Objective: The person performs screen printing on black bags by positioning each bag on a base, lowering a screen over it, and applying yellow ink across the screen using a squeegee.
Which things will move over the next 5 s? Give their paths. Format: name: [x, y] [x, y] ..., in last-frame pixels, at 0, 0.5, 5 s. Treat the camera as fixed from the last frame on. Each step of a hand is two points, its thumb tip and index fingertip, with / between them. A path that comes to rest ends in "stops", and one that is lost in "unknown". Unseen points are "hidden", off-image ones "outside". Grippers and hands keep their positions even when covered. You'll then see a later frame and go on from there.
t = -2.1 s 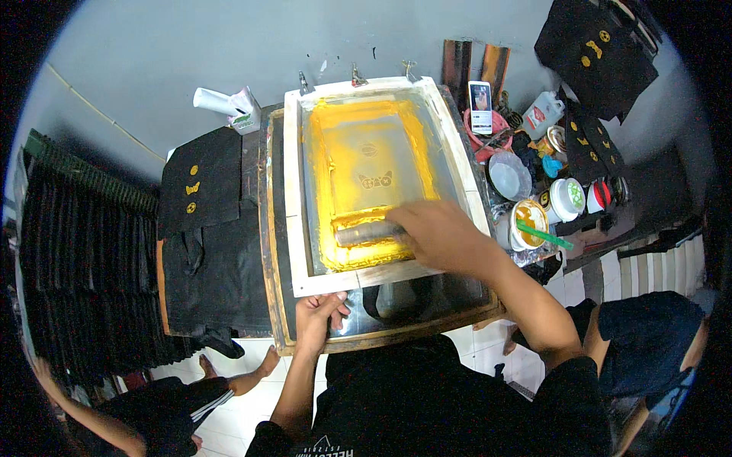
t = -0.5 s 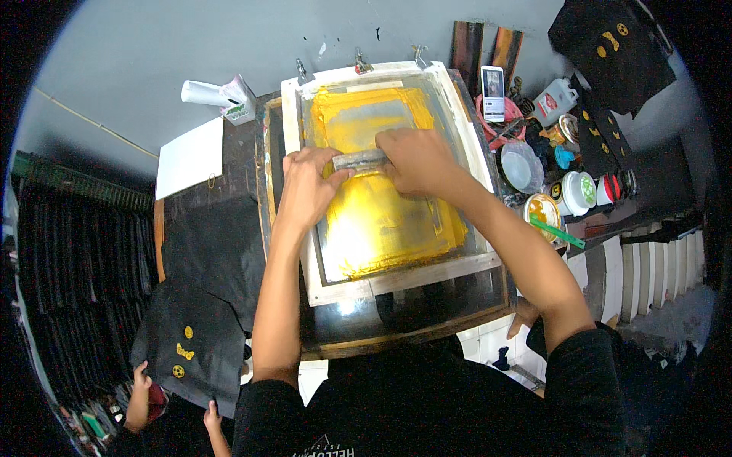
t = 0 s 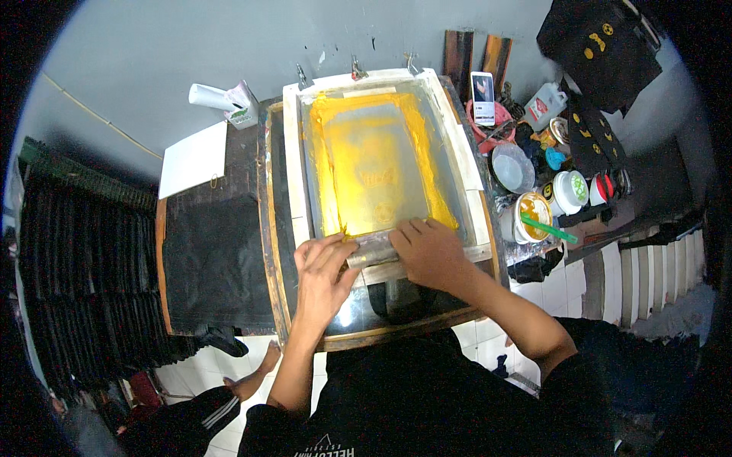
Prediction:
squeegee: [375, 248] [387, 237] hidden
wooden screen printing frame: [377, 174] [394, 170] [345, 13]
left hand: [361, 274]/[353, 245] [339, 284]/[273, 257] [44, 231]/[42, 204]
right hand: [405, 253]/[402, 239] [423, 248]/[415, 232] outside

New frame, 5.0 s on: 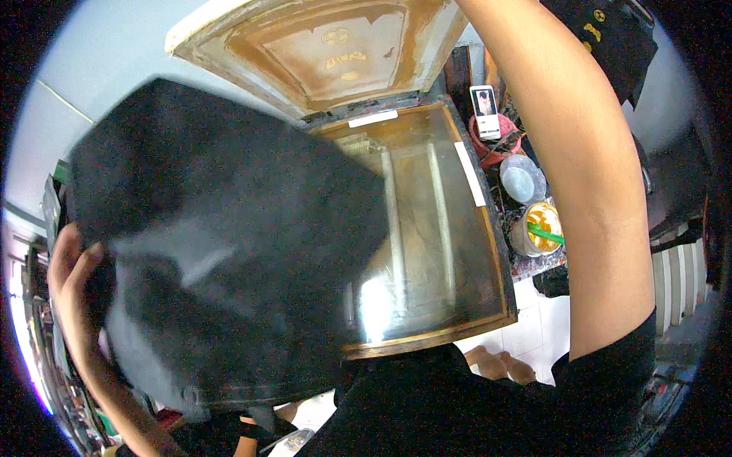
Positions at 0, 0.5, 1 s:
wooden screen printing frame: [332, 51] [328, 59] [325, 67]
stack of black bags: [223, 240] [372, 218] [374, 216]
left hand: [88, 247]/[86, 227] [288, 214]/[281, 212] [289, 216]/[278, 210]

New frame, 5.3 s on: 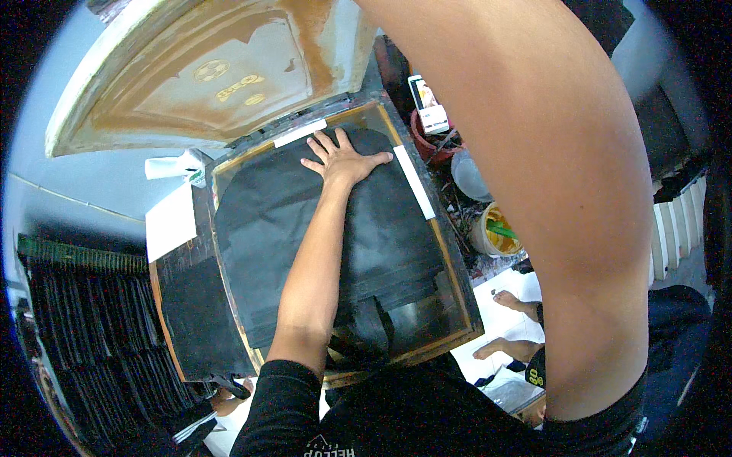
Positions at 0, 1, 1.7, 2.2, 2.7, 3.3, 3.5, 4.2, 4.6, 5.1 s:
squeegee: hidden [247, 220] [386, 160] [332, 138] [300, 147] [264, 136] [264, 151] [311, 282] [304, 152] [293, 153]
wooden screen printing frame: [223, 78] [299, 226] [322, 222] stops
black tote bag: [337, 234] [321, 315] stops
left hand: [390, 160]/[335, 130] [230, 335]/[246, 314] [256, 350]/[266, 361] [255, 348]/[263, 363] [258, 349]/[264, 363] [259, 348]/[265, 360] [259, 349]/[265, 360] [256, 348]/[262, 362] [254, 347]/[263, 360] [216, 259]/[217, 253]
right hand: outside [287, 239]/[287, 198] [381, 157]/[404, 151] [330, 137]/[353, 131] [298, 146]/[313, 132] [275, 135]/[266, 118] [278, 145]/[263, 133] [328, 258]/[313, 259] [335, 161]/[325, 139] [308, 155]/[301, 138]

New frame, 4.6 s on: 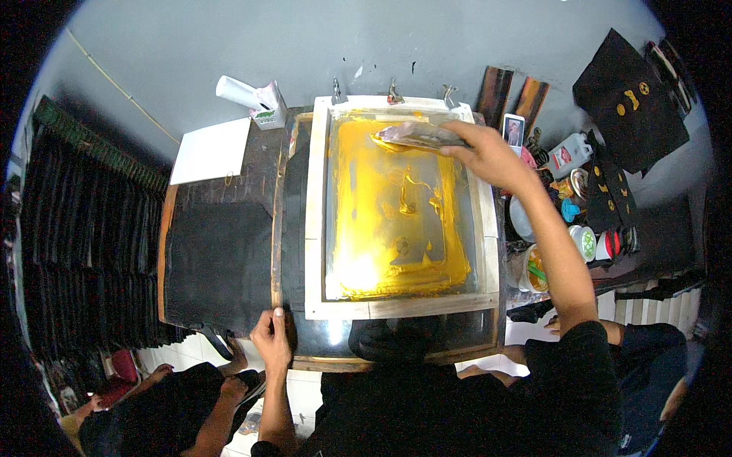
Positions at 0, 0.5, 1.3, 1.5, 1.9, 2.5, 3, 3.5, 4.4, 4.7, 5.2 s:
squeegee: [417, 137] [398, 133] [390, 186] [392, 224] [390, 284] [431, 188] outside hidden hidden outside outside
wooden screen printing frame: [400, 206] [400, 206] [400, 206] [400, 206] [400, 206] [409, 199] [399, 52] [395, 37] [395, 35] [388, 40] [369, 34]
black tote bag: [396, 292] [396, 292] [396, 292] [396, 292] [396, 292] [396, 292] [388, 213] [401, 271] hidden hidden hidden
black tote bag: hidden hidden hidden hidden hidden hidden hidden [378, 163] [392, 227] [392, 217] [392, 223]
left hand: [277, 309]/[279, 325] [300, 201]/[299, 195] [377, 195]/[370, 177] [378, 235]/[370, 217] [372, 311]/[368, 277] [335, 272]/[240, 224] [329, 248]/[302, 235] [324, 315]/[304, 293] [349, 234]/[327, 221] [446, 163]/[415, 130] [467, 175]/[423, 130]
right hand: [445, 157]/[441, 135] [413, 141]/[410, 124] [406, 195]/[418, 178] [409, 234]/[422, 215] [421, 291]/[422, 279] [488, 211]/[496, 186] outside outside outside outside outside

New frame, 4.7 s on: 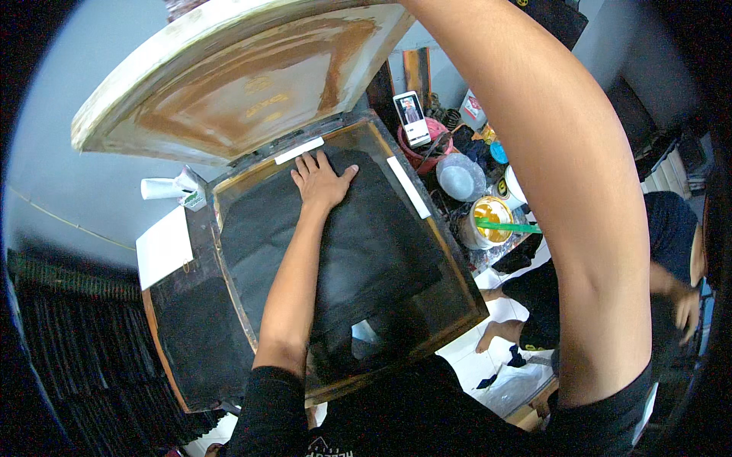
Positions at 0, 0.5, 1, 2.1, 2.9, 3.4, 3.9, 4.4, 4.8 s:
squeegee: [183, 7] outside outside [309, 231] [302, 229] [288, 171] [297, 211] [332, 299] [339, 300]
wooden screen printing frame: [252, 89] [234, 92] [229, 91] [326, 227] stops
left hand: [355, 170]/[317, 154] [381, 170]/[325, 150] [378, 166]/[322, 145] [284, 341]/[299, 329] [329, 353]/[336, 343] [315, 356]/[335, 342] [283, 227]/[274, 214] [322, 320]/[311, 300] [321, 350]/[277, 326]
right hand: outside outside outside [354, 228]/[353, 208] [328, 223]/[325, 207] [300, 173]/[301, 151] [319, 214]/[321, 196] [364, 295]/[358, 280] [374, 300]/[361, 292]

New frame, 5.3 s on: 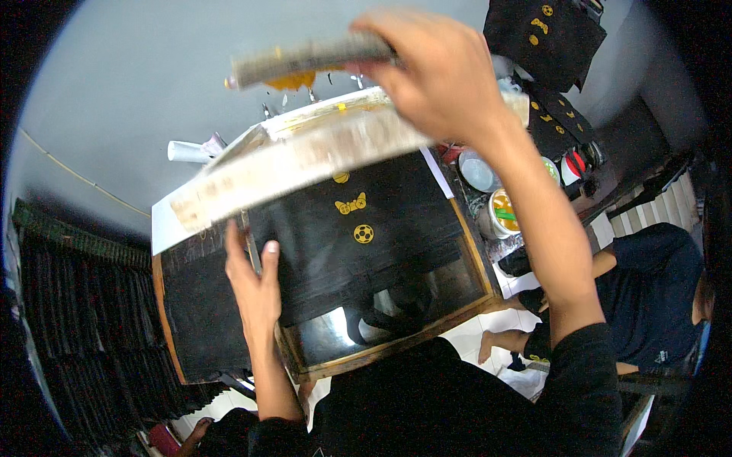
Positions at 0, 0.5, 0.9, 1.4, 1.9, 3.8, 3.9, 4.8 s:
squeegee: [315, 63] outside outside outside outside hidden outside [337, 191]
wooden screen printing frame: [337, 149] [310, 61] [296, 58] [297, 57] [291, 57] hidden [284, 61] [359, 191]
black tote bag: hidden hidden hidden [348, 222] [357, 219] [360, 214] [362, 218] [398, 282]
left hand: [272, 250]/[231, 234] [289, 267]/[271, 261] [289, 299]/[295, 292] [314, 181]/[307, 172] [344, 148]/[341, 144] [405, 150]/[357, 126] unknown
right hand: [372, 62]/[366, 40] outside outside outside outside unknown

